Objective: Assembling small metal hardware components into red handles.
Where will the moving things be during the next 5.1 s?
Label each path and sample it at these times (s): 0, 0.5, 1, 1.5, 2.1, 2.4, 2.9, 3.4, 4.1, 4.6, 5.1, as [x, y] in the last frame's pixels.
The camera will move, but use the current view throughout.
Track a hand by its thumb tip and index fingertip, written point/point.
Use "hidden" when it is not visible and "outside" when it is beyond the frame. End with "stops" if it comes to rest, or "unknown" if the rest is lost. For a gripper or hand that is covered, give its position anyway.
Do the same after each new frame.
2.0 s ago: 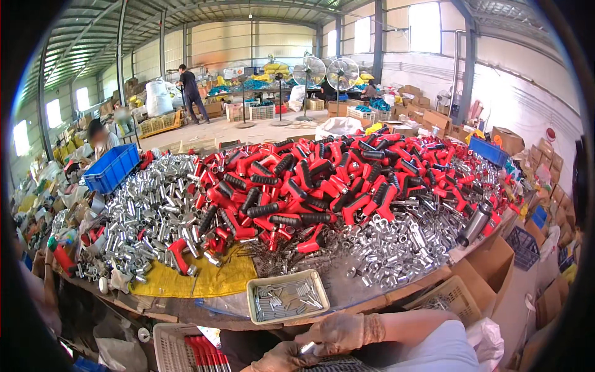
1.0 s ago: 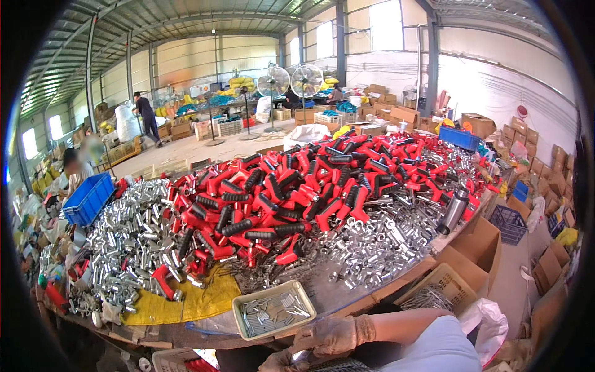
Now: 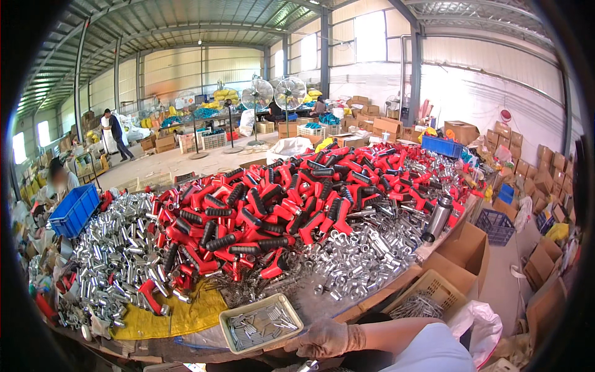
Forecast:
metal tool with red handle: [308, 366] [296, 369] outside outside outside outside hidden hidden hidden outside outside
left hand: outside/[311, 367] outside/[304, 363] outside outside outside outside outside [287, 370]/[294, 362] outside outside outside
right hand: [305, 358]/[292, 351] outside/[287, 365] outside outside outside outside outside [274, 371]/outside outside outside/[289, 363] outside/[258, 353]

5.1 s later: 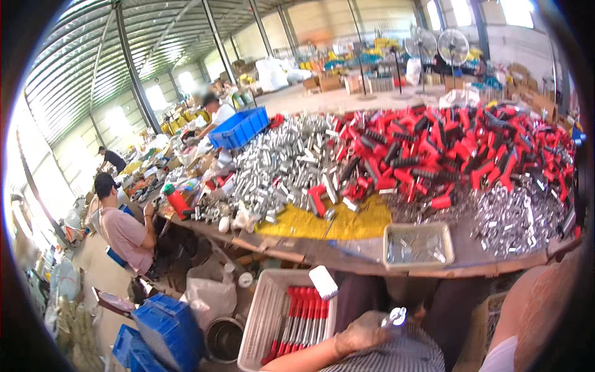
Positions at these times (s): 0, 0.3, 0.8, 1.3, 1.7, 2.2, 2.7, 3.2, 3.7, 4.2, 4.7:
metal tool with red handle: [394, 318] hidden hidden hidden hidden hidden hidden hidden hidden hidden [450, 292]
left hand: [397, 330]/[392, 331] [403, 347]/[398, 346] [393, 337]/[388, 340] [383, 323]/[383, 323] [397, 317]/[399, 320] [386, 287]/[388, 293] [425, 307]/[430, 301] [443, 311]/[450, 305] [452, 302]/[455, 295] [456, 305]/[452, 296] [449, 311]/[443, 308]
right hand: [424, 295]/[439, 254] [498, 227]/[506, 179] [460, 265]/[466, 224] [379, 265]/[369, 231] [372, 304]/[349, 309] [381, 293]/[367, 301] [426, 286]/[413, 288] [462, 259]/[449, 268] [470, 244]/[462, 259] [478, 241]/[471, 267] [462, 245]/[450, 249]

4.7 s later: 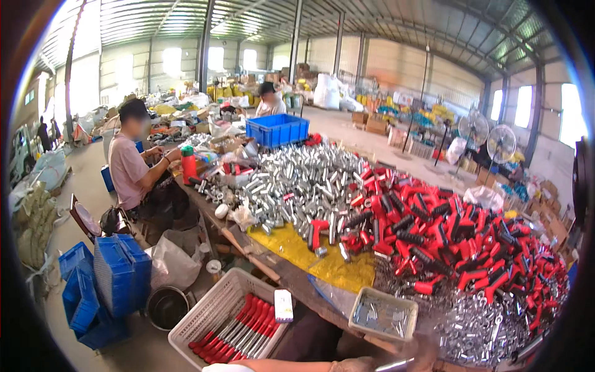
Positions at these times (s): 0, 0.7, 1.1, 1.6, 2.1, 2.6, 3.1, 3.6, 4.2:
metal tool with red handle: [394, 365] hidden hidden hidden hidden hidden hidden [346, 362] outside
left hand: outside [334, 359]/[331, 365] [346, 350]/[363, 349] [354, 366]/[373, 351] [364, 369]/[384, 350] [377, 367]/[393, 355] outside/[387, 355] [329, 330]/[334, 336] outside
right hand: [426, 330]/[414, 328] [381, 338]/[359, 333] [362, 345]/[343, 340] [356, 358]/[335, 356] [375, 355]/[355, 355] [379, 356]/[360, 353] [376, 353]/[355, 348] outside/[374, 369] outside

